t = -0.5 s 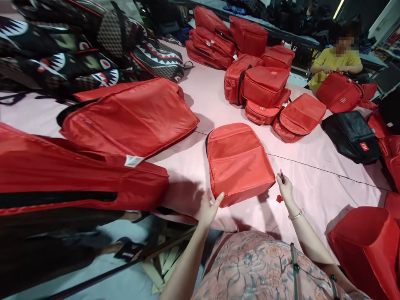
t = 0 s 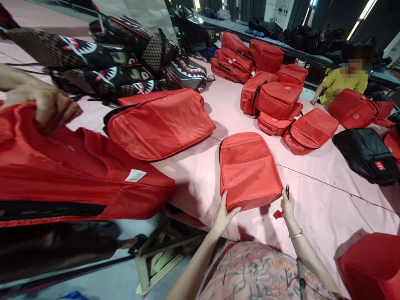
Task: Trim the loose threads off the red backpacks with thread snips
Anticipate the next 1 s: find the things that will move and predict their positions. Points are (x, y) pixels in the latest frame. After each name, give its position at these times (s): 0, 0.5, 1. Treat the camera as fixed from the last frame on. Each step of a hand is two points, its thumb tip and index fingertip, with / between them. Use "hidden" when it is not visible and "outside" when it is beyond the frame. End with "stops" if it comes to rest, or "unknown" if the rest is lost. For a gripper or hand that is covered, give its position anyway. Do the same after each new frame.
small red inside-out backpack: (249, 171) (227, 166) (221, 166)
black thread snips: (276, 196) (248, 209) (301, 227)

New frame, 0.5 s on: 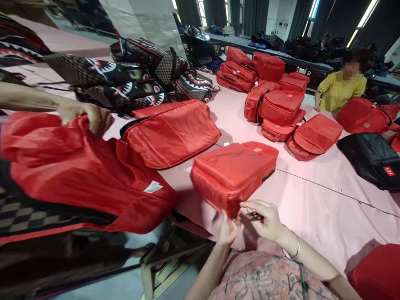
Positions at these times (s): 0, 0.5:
black thread snips: (256, 217) (309, 235)
right hand: (253, 218)/(242, 207) (307, 234)/(304, 231)

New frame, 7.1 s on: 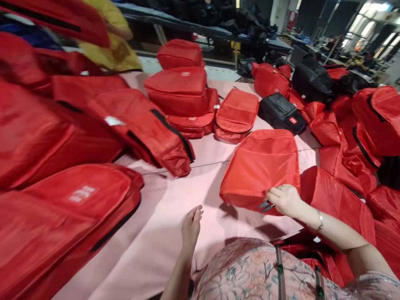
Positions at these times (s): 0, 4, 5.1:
small red inside-out backpack: (261, 171) (212, 200) (224, 182)
black thread snips: (267, 205) hidden (210, 231)
left hand: (198, 210)/(201, 207) (173, 226)/(179, 224) (204, 219)/(211, 218)

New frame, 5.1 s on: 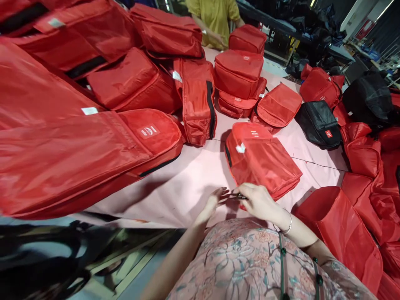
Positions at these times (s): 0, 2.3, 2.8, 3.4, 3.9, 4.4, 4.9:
small red inside-out backpack: (261, 162) (262, 164) (266, 170) (259, 176) stops
black thread snips: (238, 196) hidden (283, 206) (275, 180) (246, 178) (243, 177) (285, 195)
left hand: (225, 187)/(228, 189) (253, 194)/(249, 196) (239, 171)/(240, 170) (227, 182)/(231, 179) (236, 173)/(236, 174) (237, 173)/(237, 174) (193, 188)/(190, 186)

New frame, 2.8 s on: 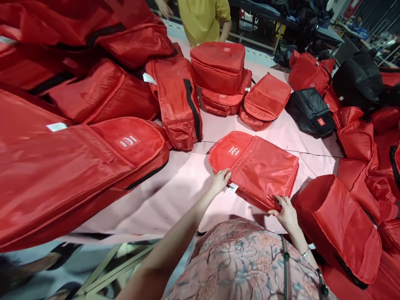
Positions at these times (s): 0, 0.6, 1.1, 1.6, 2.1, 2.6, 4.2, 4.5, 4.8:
small red inside-out backpack: (256, 168) (248, 176) (250, 175) (249, 174) (247, 175) (247, 163) (243, 162) (243, 162) (248, 163)
black thread snips: (277, 202) (267, 177) (238, 178) (235, 177) (279, 191) (266, 180) (242, 201) (236, 196) (241, 194)
left hand: (229, 172)/(231, 170) (218, 185)/(222, 182) (227, 174)/(228, 175) (228, 174)/(228, 175) (182, 196)/(179, 194) (217, 197)/(216, 198) (204, 182)/(208, 193) (203, 173)/(203, 172) (218, 182)/(215, 183)
right hand: (273, 205)/(276, 195) (266, 178)/(268, 173) (239, 179)/(241, 177) (237, 178)/(238, 179) (275, 193)/(278, 186) (265, 183)/(267, 176) (238, 200)/(239, 202) (236, 197)/(236, 199) (242, 195)/(242, 196)

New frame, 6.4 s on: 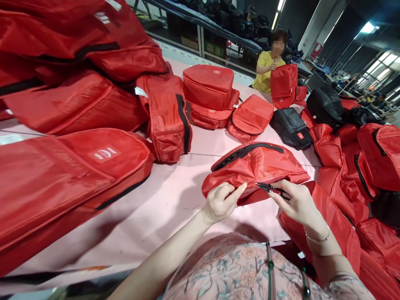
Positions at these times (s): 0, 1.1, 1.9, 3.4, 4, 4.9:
black thread snips: (272, 189) (259, 175) (251, 171) (239, 176) stops
left hand: (234, 192)/(247, 186) (208, 192)/(212, 187) (222, 176)/(225, 178) stops
right hand: (270, 195)/(270, 190) (258, 177)/(259, 174) (249, 174)/(252, 172) (243, 178)/(242, 174) stops

